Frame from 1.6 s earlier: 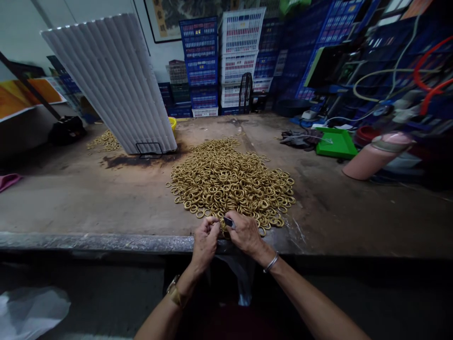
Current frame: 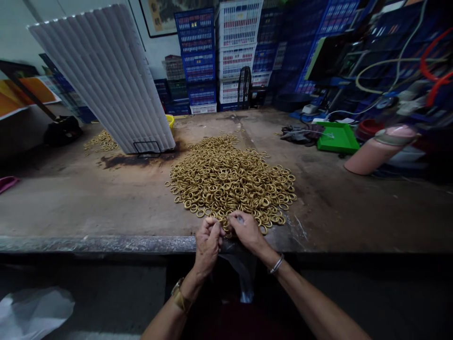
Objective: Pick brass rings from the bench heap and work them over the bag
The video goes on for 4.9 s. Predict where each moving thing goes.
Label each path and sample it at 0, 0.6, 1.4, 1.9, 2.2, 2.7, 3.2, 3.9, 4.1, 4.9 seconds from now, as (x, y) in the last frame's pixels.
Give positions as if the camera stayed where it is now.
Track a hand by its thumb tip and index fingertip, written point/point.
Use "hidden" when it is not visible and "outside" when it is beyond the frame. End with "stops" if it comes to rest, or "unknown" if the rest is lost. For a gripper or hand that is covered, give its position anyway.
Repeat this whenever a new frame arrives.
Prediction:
small dark hand tool: (239, 219) (231, 227) (231, 227) (236, 228) (239, 226) (228, 241) (237, 238) (244, 212) (251, 213) (247, 226)
small bunch of brass rings: (222, 232) (223, 233) (213, 243) (221, 236) (224, 239) (222, 243) (205, 259) (220, 241) (227, 227) (231, 232)
left hand: (220, 221)/(219, 223) (218, 231)/(218, 229) (213, 226)/(219, 229) (222, 234)/(224, 244) (223, 235)/(226, 241) (223, 240)/(225, 245) (206, 241)/(207, 249) (223, 227)/(224, 231) (230, 222)/(228, 217) (235, 230)/(236, 242)
right hand: (229, 217)/(229, 226) (230, 232)/(227, 233) (222, 227)/(222, 232) (224, 227)/(225, 235) (227, 224)/(228, 234) (233, 242)/(228, 242) (236, 240)/(234, 236) (242, 213)/(241, 218) (242, 212)/(241, 215) (235, 224)/(235, 231)

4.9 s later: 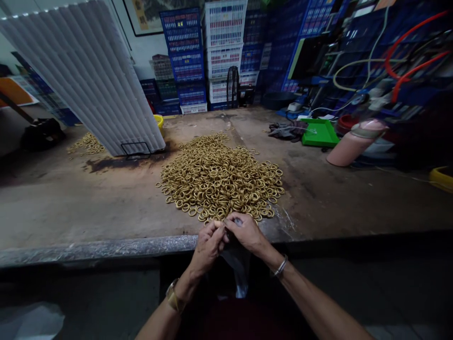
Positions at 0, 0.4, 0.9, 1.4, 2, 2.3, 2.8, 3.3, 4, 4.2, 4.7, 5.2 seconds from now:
small dark hand tool: (237, 221) (229, 233) (245, 227) (238, 225) (255, 222) (259, 225) (255, 222) (257, 226) (254, 230) (242, 240) (256, 231) (262, 218)
small bunch of brass rings: (222, 228) (223, 233) (214, 255) (214, 259) (227, 245) (230, 247) (234, 246) (240, 233) (236, 239) (235, 239) (235, 245) (228, 253)
left hand: (225, 226)/(227, 237) (223, 229)/(224, 236) (217, 237)/(219, 245) (216, 237)/(218, 247) (233, 230)/(232, 237) (236, 232)/(234, 239) (240, 235)/(238, 243) (245, 240)/(248, 234) (236, 235)/(237, 242) (235, 234)/(236, 242) (236, 240)/(235, 247) (231, 242)/(234, 237)
right hand: (225, 220)/(226, 227) (229, 234)/(227, 238) (243, 228)/(240, 226) (240, 228)/(238, 224) (254, 225)/(253, 222) (256, 227)/(256, 222) (254, 227)/(254, 222) (245, 226)/(244, 227) (242, 227)/(243, 235) (241, 240)/(238, 243) (255, 233)/(250, 229) (263, 222)/(260, 219)

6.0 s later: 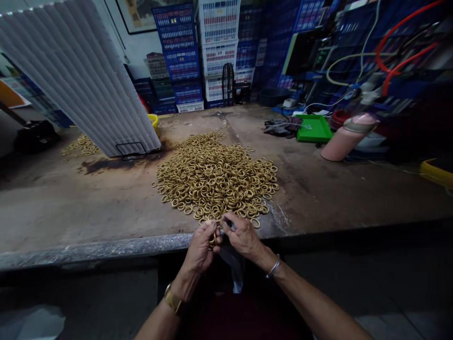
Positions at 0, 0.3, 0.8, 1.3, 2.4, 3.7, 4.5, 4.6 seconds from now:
small dark hand tool: (229, 223) (232, 223) (234, 222) (223, 233) (259, 219) (235, 230) (228, 238) (224, 238)
small bunch of brass rings: (214, 237) (218, 234) (218, 235) (217, 235) (205, 249) (220, 233) (220, 236) (219, 238)
left hand: (217, 222)/(218, 228) (218, 224)/(220, 231) (216, 227)/(217, 234) (215, 228)/(215, 235) (207, 235)/(211, 242) (222, 235)/(225, 235) (218, 234)/(220, 241) (218, 233)/(221, 241)
right hand: (222, 223)/(221, 224) (220, 221)/(223, 228) (222, 221)/(223, 228) (226, 237)/(222, 238) (254, 222)/(259, 219) (223, 227)/(224, 233) (226, 235)/(224, 238) (227, 242)/(223, 242)

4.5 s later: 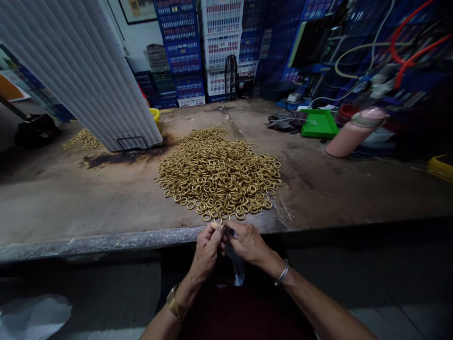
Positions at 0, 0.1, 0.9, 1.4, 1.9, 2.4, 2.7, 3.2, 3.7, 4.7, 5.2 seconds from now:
small dark hand tool: (231, 232) (227, 232) (238, 215) (249, 212) (244, 214) (239, 219) (240, 215) (241, 213) (239, 214) (230, 230) (229, 230)
left hand: (221, 228)/(224, 235) (222, 228)/(224, 236) (215, 230)/(219, 227) (226, 224)/(226, 221) (227, 218)/(225, 225) (227, 222)/(223, 225) (228, 223)/(226, 223) (228, 225)/(229, 226) (225, 224)/(227, 234) (221, 226)/(220, 232) (221, 226)/(220, 233)
right hand: (229, 229)/(227, 232) (230, 237)/(226, 236) (237, 218)/(239, 216) (238, 210)/(239, 216) (231, 215)/(234, 221) (226, 218)/(222, 218) (226, 217)/(229, 222) (227, 215)/(229, 220) (225, 216)/(231, 224) (232, 233)/(223, 230) (233, 234)/(226, 232)

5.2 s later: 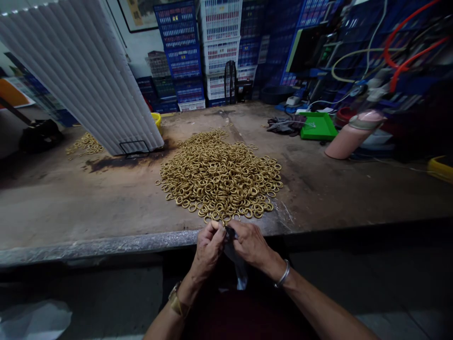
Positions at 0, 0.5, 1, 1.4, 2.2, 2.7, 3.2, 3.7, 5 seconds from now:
small dark hand tool: (231, 232) (244, 220) (236, 215) (237, 219) (243, 219) (238, 223) (241, 219) (229, 232) (244, 209)
small bunch of brass rings: (225, 232) (217, 233) (209, 244) (214, 242) (228, 227) (225, 227) (225, 229) (224, 231) (216, 242)
left hand: (223, 228)/(222, 235) (217, 229)/(217, 238) (210, 227)/(214, 228) (219, 227)/(220, 228) (227, 224)/(229, 222) (228, 227)/(229, 232) (224, 226)/(224, 231) (226, 227)/(224, 233) (220, 225)/(220, 231)
right hand: (236, 236)/(228, 235) (242, 223)/(239, 221) (235, 219)/(238, 217) (240, 222)/(239, 221) (231, 224)/(234, 229) (225, 222)/(231, 228) (232, 219)/(232, 225) (234, 233)/(227, 230) (238, 209)/(237, 214)

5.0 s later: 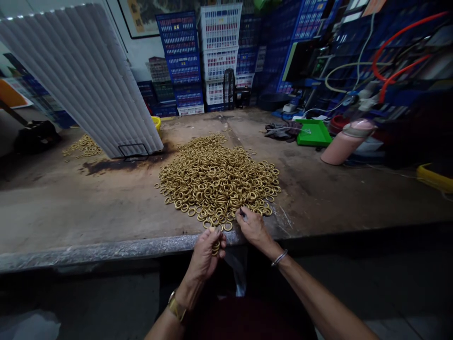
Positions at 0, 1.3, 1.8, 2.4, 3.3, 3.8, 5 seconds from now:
small dark hand tool: (243, 213) (246, 222) (252, 214) (256, 219) (245, 220) (242, 222) (240, 217)
small bunch of brass rings: (216, 246) (231, 223) (235, 223) (242, 225) (227, 231) (229, 226) (226, 223)
left hand: (220, 229)/(220, 236) (233, 220)/(232, 225) (235, 222)/(236, 225) (244, 223)/(243, 228) (233, 219)/(233, 221) (230, 219)/(228, 224) (225, 222)/(224, 217)
right hand: (237, 213)/(236, 218) (236, 220)/(233, 219) (239, 214)/(240, 221) (244, 216)/(246, 224) (234, 226)/(231, 225) (230, 222)/(230, 227) (228, 221)/(229, 222)

